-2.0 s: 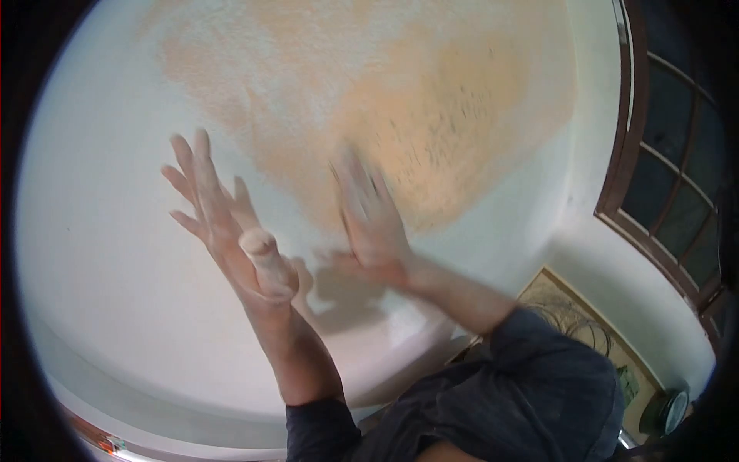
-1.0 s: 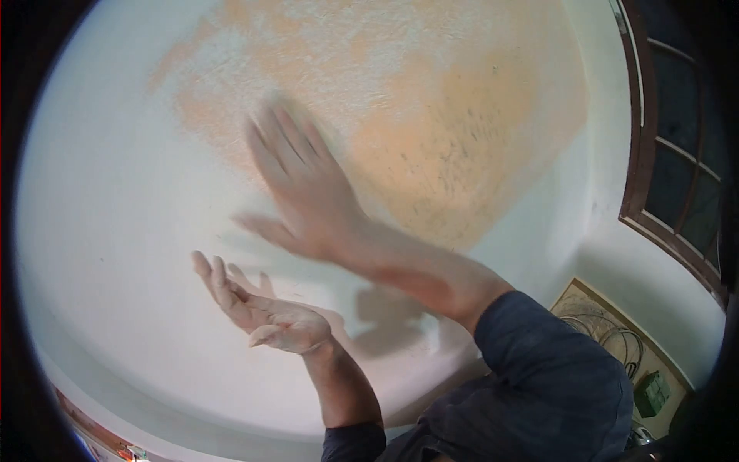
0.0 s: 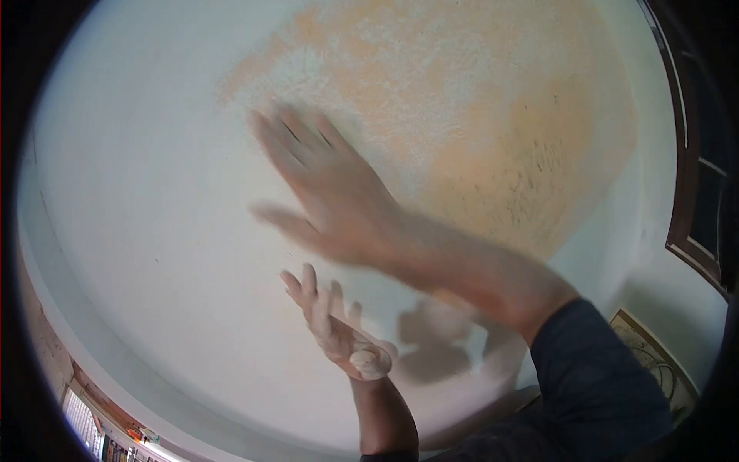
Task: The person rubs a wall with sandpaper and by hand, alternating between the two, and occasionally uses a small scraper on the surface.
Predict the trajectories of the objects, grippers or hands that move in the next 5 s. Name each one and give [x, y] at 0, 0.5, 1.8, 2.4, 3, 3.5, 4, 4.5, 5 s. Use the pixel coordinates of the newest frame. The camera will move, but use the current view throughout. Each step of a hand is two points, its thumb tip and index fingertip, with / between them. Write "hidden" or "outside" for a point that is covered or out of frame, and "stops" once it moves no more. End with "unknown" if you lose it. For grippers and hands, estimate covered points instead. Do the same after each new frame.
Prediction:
folded tan sandpaper: [294, 121] [358, 191] [279, 102] [302, 92] [339, 109] [344, 114] [406, 52] [490, 7] outside
left hand: [355, 364]/[308, 277] [279, 320]/[216, 231] [305, 342]/[280, 269] [305, 323]/[293, 250] [291, 330]/[277, 253] [313, 348]/[315, 288] [402, 339]/[397, 295] [442, 301]/[440, 266] [519, 191]/[494, 176]
right hand: [269, 213]/[276, 124] [327, 255]/[331, 173] [292, 199]/[248, 133] [324, 226]/[274, 132] [340, 220]/[330, 102] [340, 209]/[337, 105] [375, 120]/[407, 38] [446, 34]/[493, 4] outside

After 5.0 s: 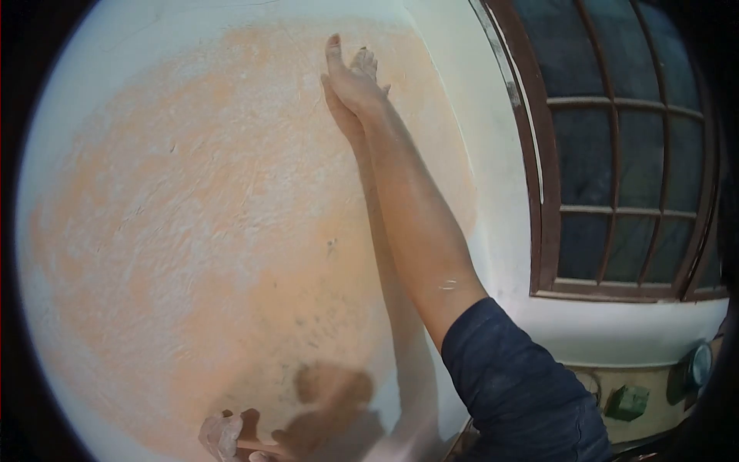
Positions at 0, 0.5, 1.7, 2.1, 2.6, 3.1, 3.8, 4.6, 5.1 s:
folded tan sandpaper: [364, 60] [395, 52] [375, 284] [412, 231] [447, 239] [465, 197] [456, 207] [404, 378] [379, 402]
left hand: [259, 452]/[238, 413] [314, 387]/[256, 359] [320, 386]/[242, 355] [327, 418]/[280, 384] [388, 409]/[367, 375] [425, 374]/[400, 346] [458, 297]/[445, 287] [409, 375]/[407, 373] [387, 394]/[382, 397]
right hand: [307, 59]/[361, 58] [359, 66]/[394, 53] [344, 360]/[368, 291] [374, 282]/[409, 237] [425, 262]/[448, 235] [450, 213]/[464, 194] [452, 210]/[445, 197] [402, 166]/[416, 129] [338, 138]/[358, 88]

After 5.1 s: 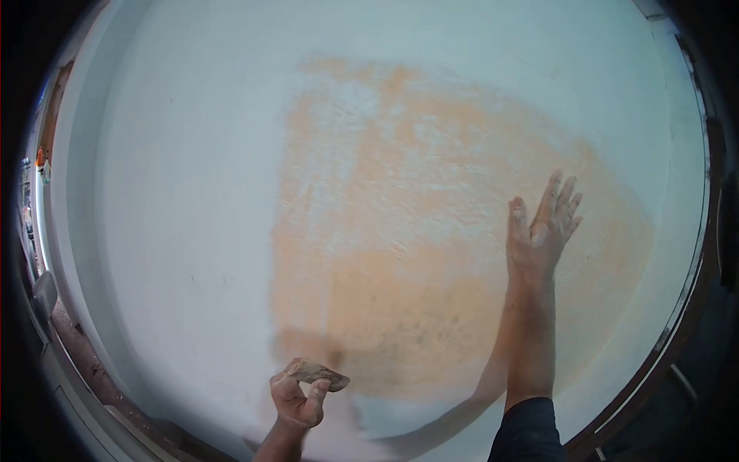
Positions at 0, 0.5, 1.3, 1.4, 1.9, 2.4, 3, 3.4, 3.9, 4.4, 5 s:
folded tan sandpaper: [320, 375] [362, 379] [420, 375] [440, 372] [537, 389] [615, 357] [629, 317] [634, 305] [648, 272] [655, 241] [631, 198]
left hand: [330, 379]/[326, 377] [389, 387]/[386, 372] [429, 382]/[427, 373] [446, 380]/[445, 371] [539, 391]/[537, 391] [579, 394]/[581, 380] [607, 370]/[614, 344] [630, 352]/[634, 319] [630, 348]/[624, 317] [608, 349]/[604, 319] [599, 311]/[594, 262]
right hand: [518, 200]/[565, 176] [426, 271]/[447, 189] [582, 346]/[566, 319] [572, 353]/[555, 329] [562, 384]/[553, 377] [613, 360]/[616, 352] [619, 321]/[633, 311] [621, 318]/[636, 305] [629, 283]/[647, 272] [637, 241]/[654, 234] [604, 215]/[619, 195]

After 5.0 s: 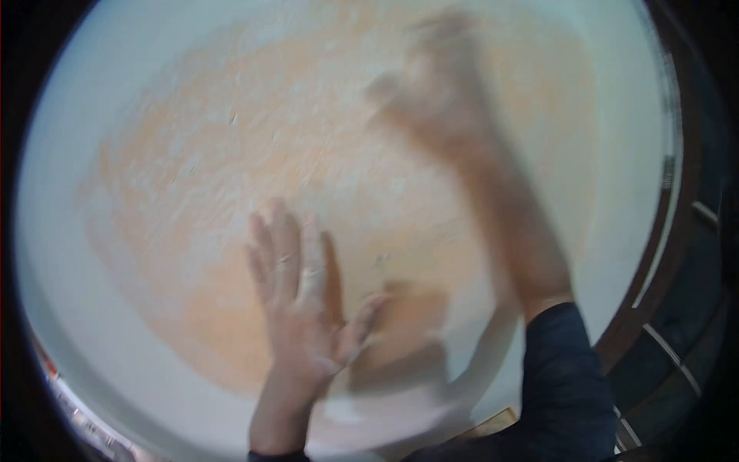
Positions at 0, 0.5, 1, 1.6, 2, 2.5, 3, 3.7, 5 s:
folded tan sandpaper: [436, 32] [208, 77] [233, 54] [529, 19] [585, 42] [587, 47] [581, 41] [575, 31] [298, 2]
left hand: [390, 310]/[313, 229] [234, 243]/[183, 191] [219, 169]/[181, 123] [473, 101]/[440, 36] [542, 127]/[525, 69] [579, 121]/[563, 77] [605, 126]/[584, 74] [611, 109]/[586, 29] [172, 242]/[105, 166]
right hand: [376, 101]/[417, 45] [193, 158]/[216, 37] [218, 125]/[232, 26] [513, 40]/[528, 9] [582, 51]/[576, 37] [587, 56]/[582, 46] [588, 48]/[578, 41] [575, 43]/[562, 29] [222, 83]/[284, 7]

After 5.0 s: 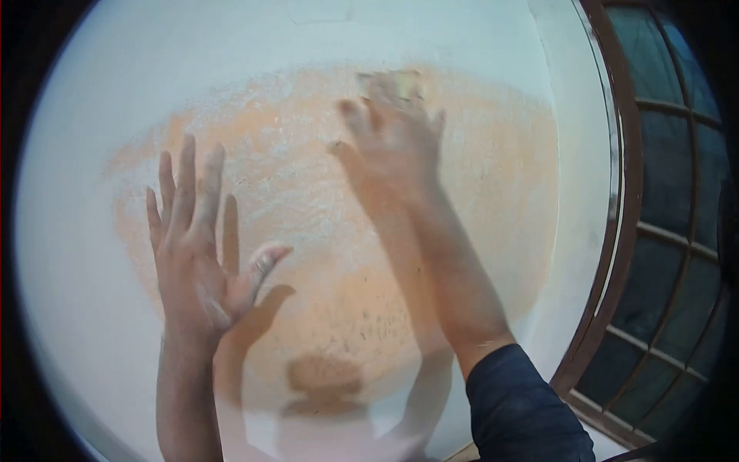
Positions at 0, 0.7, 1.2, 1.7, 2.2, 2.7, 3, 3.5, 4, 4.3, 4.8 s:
folded tan sandpaper: [389, 85] [346, 95] [479, 93] [537, 123] [554, 122] [517, 115] [439, 122] [370, 111] [358, 104] [369, 108] [345, 93]
left hand: [274, 234]/[220, 149] [248, 213]/[235, 132] [402, 177]/[393, 107] [511, 171]/[495, 121] [520, 154]/[505, 112] [519, 188]/[509, 143] [519, 184]/[487, 129] [371, 187]/[316, 121] [440, 206]/[397, 112] [436, 182]/[388, 108] [377, 155]/[354, 93]
right hand: [327, 124]/[369, 80] [320, 139]/[343, 95] [441, 124]/[469, 88] [520, 146]/[531, 119] [534, 142]/[542, 119] [509, 140]/[511, 112] [442, 169]/[443, 125] [357, 167]/[372, 105] [372, 144]/[370, 102] [406, 151]/[407, 101] [430, 113]/[431, 72]

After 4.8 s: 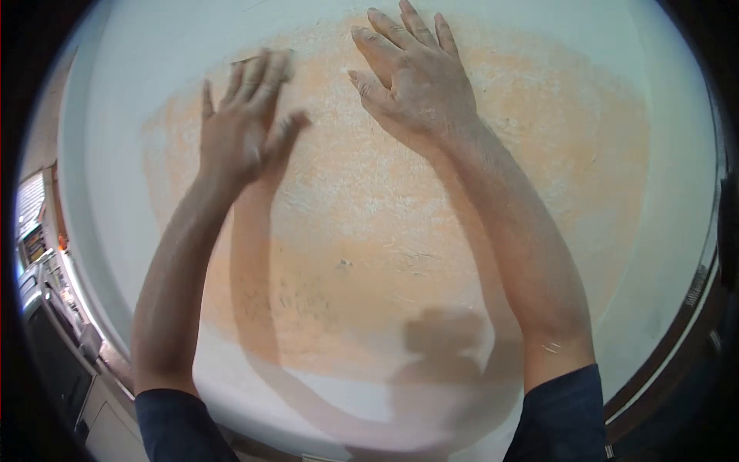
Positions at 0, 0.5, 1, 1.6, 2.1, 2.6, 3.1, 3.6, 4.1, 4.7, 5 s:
folded tan sandpaper: [262, 67] [178, 104] [155, 106] [152, 105] [172, 101] [174, 114] [163, 108] [186, 114] [187, 103] [189, 88] [196, 95]
left hand: [307, 119]/[286, 62] [237, 112]/[212, 82] [181, 127]/[169, 97] [171, 126]/[161, 106] [178, 106]/[175, 105] [175, 121]/[176, 127] [170, 113]/[172, 122] [177, 123]/[183, 115] [185, 110]/[186, 109] [188, 98]/[189, 99] [203, 104]/[203, 102]
right hand: [362, 68]/[372, 20] [353, 74]/[358, 23] [350, 46]/outside [362, 38]/outside [393, 24]/outside [341, 54]/outside [334, 54]/[353, 1] [195, 145]/[197, 84] [203, 148]/[219, 82] [202, 142]/[214, 80] [220, 188]/[229, 91]

